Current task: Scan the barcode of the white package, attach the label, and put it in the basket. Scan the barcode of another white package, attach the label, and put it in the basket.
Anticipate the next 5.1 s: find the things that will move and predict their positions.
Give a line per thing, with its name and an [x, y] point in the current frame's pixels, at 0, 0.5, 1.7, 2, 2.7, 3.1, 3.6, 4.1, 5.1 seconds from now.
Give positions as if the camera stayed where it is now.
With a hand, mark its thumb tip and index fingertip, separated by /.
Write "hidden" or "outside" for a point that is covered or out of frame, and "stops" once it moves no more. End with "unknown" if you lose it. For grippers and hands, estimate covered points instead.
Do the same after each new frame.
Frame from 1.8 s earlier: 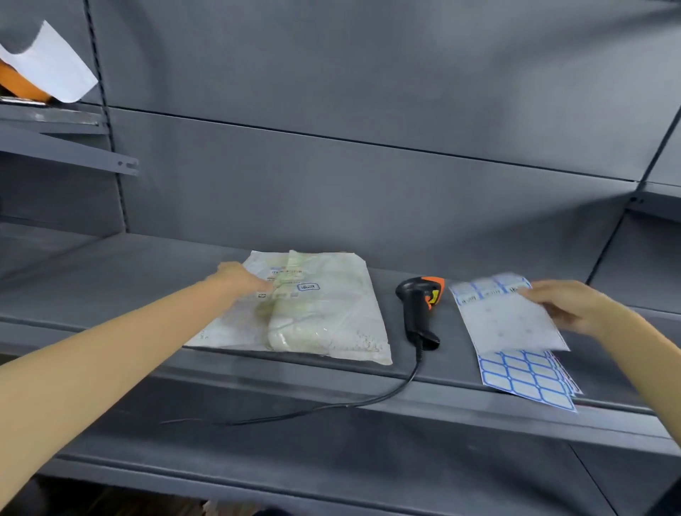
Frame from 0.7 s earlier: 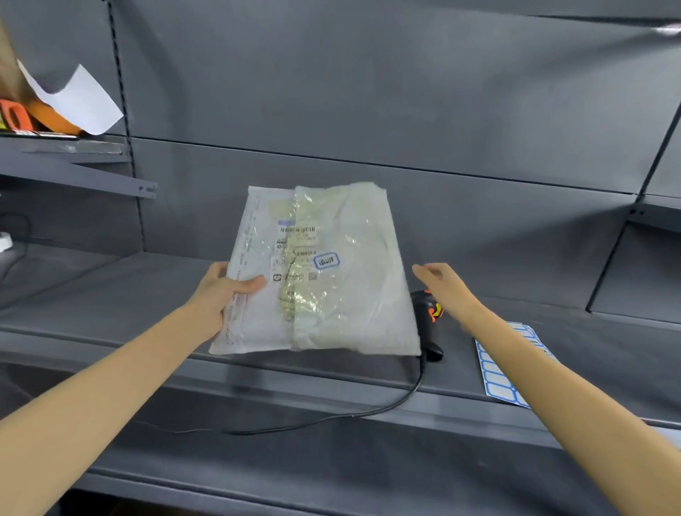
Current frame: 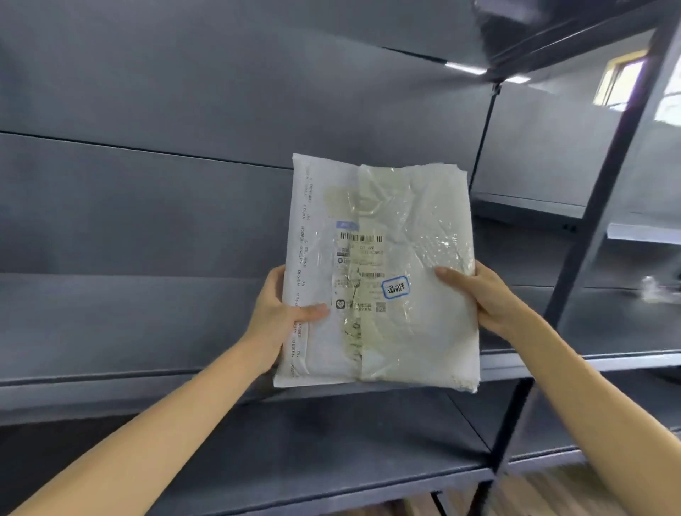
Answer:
large white taped mailer: [380, 277] [613, 450] outside outside outside outside outside hidden hidden
left hand: [332, 312]/[303, 269] [490, 411]/[492, 403] outside outside outside [496, 465]/[496, 431] [332, 312]/[327, 295] [44, 371]/[26, 349] outside
right hand: [435, 271]/[434, 260] [675, 455]/[660, 426] outside outside outside [565, 423]/[569, 415] [376, 297]/[382, 283] [97, 344]/[107, 320] outside

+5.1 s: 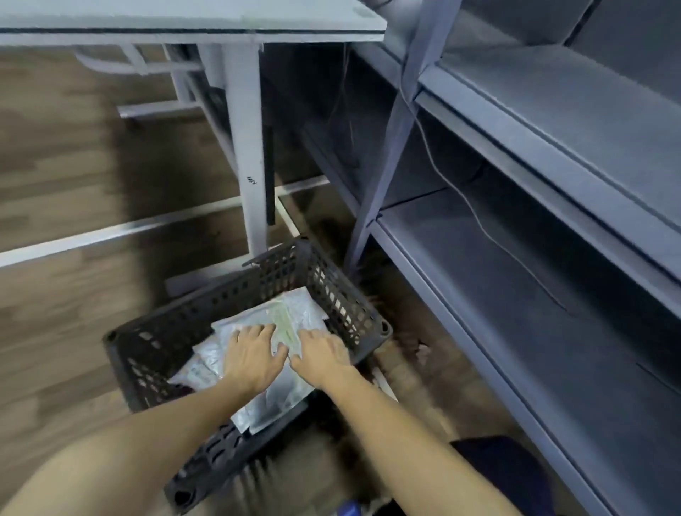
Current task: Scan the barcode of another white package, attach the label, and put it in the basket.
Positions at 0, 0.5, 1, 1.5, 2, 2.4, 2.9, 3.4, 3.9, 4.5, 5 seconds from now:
square white mailer with yellow tape: [275, 346] [275, 346] [274, 344] [275, 345] [261, 313] [285, 222] outside outside outside outside outside
left hand: [282, 341]/[272, 324] [259, 371]/[248, 362] [260, 373]/[230, 381] [264, 362]/[236, 364] [221, 323]/[217, 304] [222, 217]/[234, 178] outside unknown
right hand: [295, 352]/[303, 334] [286, 371]/[291, 355] [286, 365]/[294, 350] [297, 355]/[304, 347] [321, 301]/[328, 286] [383, 195]/[417, 137] outside unknown

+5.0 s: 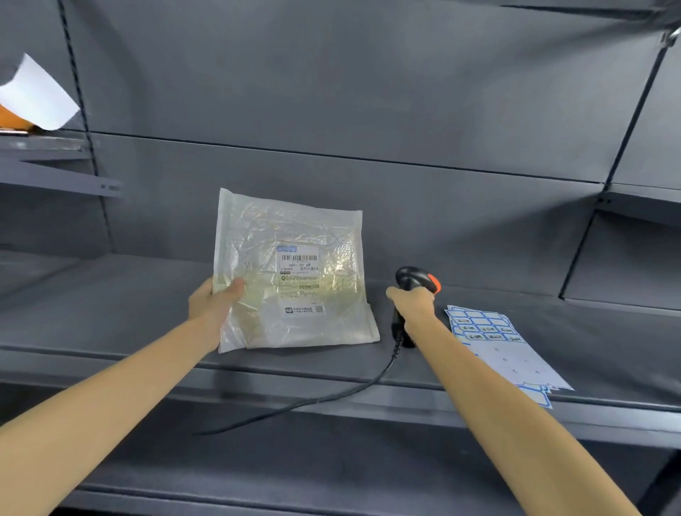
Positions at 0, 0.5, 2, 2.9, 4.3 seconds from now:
partly used label sheet: [507, 349] [507, 349] [507, 349] [506, 348] [314, 309]
black and orange barcode scanner: [412, 300] [358, 303] [398, 309] [404, 304] [404, 304]
square white mailer with yellow tape: [293, 273] [303, 271] [291, 318] [284, 337] [284, 337]
left hand: [245, 279]/[241, 280] [261, 279]/[259, 281] [247, 304]/[231, 311] [277, 308]/[282, 296] [313, 282]/[320, 273]
right hand: [390, 293]/[407, 298] [347, 307]/[347, 306] [384, 321]/[404, 316] [503, 350]/[529, 352] [327, 297]/[334, 285]

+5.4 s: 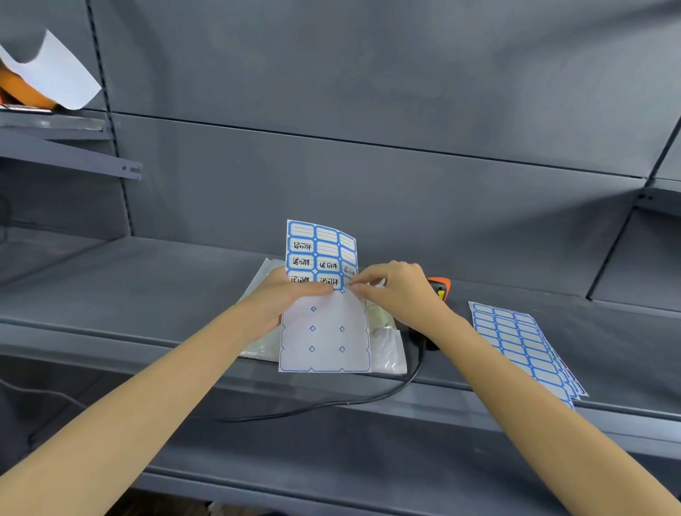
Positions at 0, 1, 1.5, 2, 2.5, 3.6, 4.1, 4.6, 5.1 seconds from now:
partly used label sheet: [323, 298] [315, 301] [319, 301] [313, 299] [263, 300] [301, 295] [435, 289] [522, 358] [519, 361]
square white mailer with yellow tape: [298, 330] [298, 330] [298, 330] [298, 330] [298, 330] [298, 330] [298, 330] [321, 316] [317, 310]
small blue-bordered sticker: [350, 284] [338, 283] [340, 284] [351, 286] [373, 284] [350, 313] stops
left hand: [334, 291]/[339, 270] [323, 275]/[320, 266] [331, 274]/[321, 271] [323, 277]/[313, 269] [254, 267]/[257, 267] [293, 268]/[299, 261] [279, 278]/[278, 268] [272, 317]/[240, 315] [264, 298]/[249, 301]
right hand: [353, 283]/[349, 283] [346, 289]/[347, 290] [360, 297]/[344, 292] [349, 288]/[340, 286] [367, 279]/[366, 282] [344, 253]/[336, 265] [461, 263]/[462, 265] [548, 345]/[554, 354] [525, 318]/[538, 308]

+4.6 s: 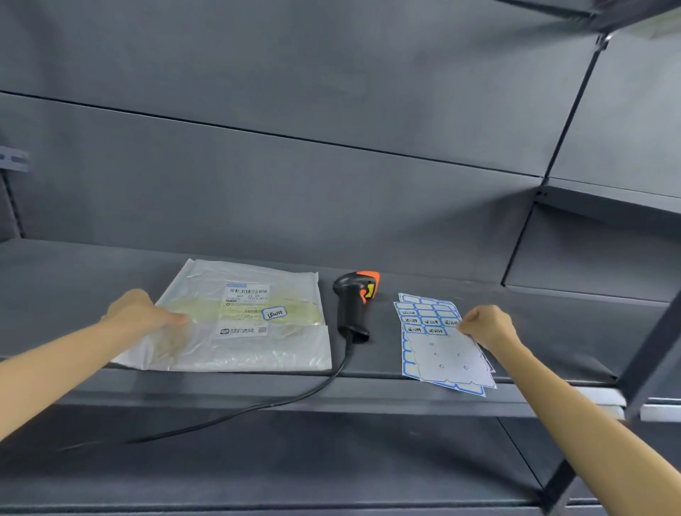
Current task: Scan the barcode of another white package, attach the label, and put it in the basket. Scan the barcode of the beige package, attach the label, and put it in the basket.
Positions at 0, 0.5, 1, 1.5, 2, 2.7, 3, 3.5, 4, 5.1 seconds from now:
square white mailer with yellow tape: [236, 318] [230, 312] [230, 290] [476, 356] outside outside outside outside outside outside
small blue-bordered sticker: [273, 313] [271, 308] [279, 272] [503, 329] outside outside outside outside hidden hidden
left hand: [189, 322]/[151, 323] [178, 303]/[160, 306] [172, 287]/[166, 274] [391, 319]/[379, 296] [541, 475]/[522, 433] outside outside outside outside [514, 462]/[511, 430]
right hand: [464, 329]/[470, 337] [444, 305]/[455, 296] [391, 271]/[394, 237] [611, 332]/[616, 286] outside outside outside outside outside [598, 429]/[607, 420]

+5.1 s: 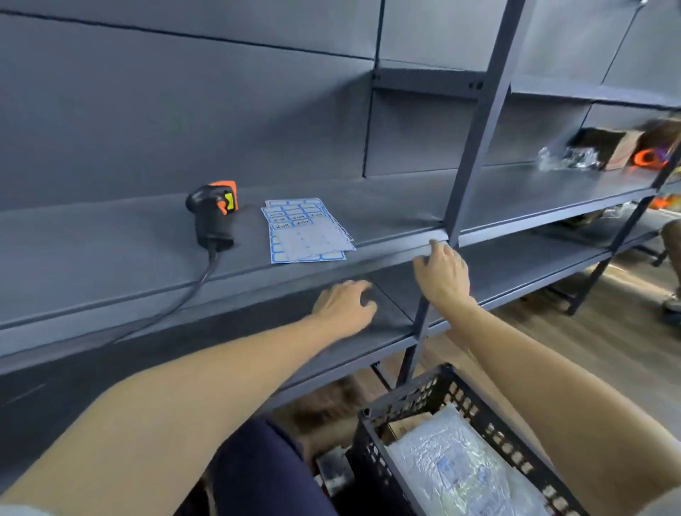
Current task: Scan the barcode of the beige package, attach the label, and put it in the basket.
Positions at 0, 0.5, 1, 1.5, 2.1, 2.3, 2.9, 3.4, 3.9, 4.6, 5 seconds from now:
left hand: [372, 299]/[370, 280] [172, 209]/[174, 197] outside outside outside outside outside outside unknown
right hand: [425, 257]/[432, 250] [217, 182]/[229, 170] outside outside outside outside outside outside outside outside outside

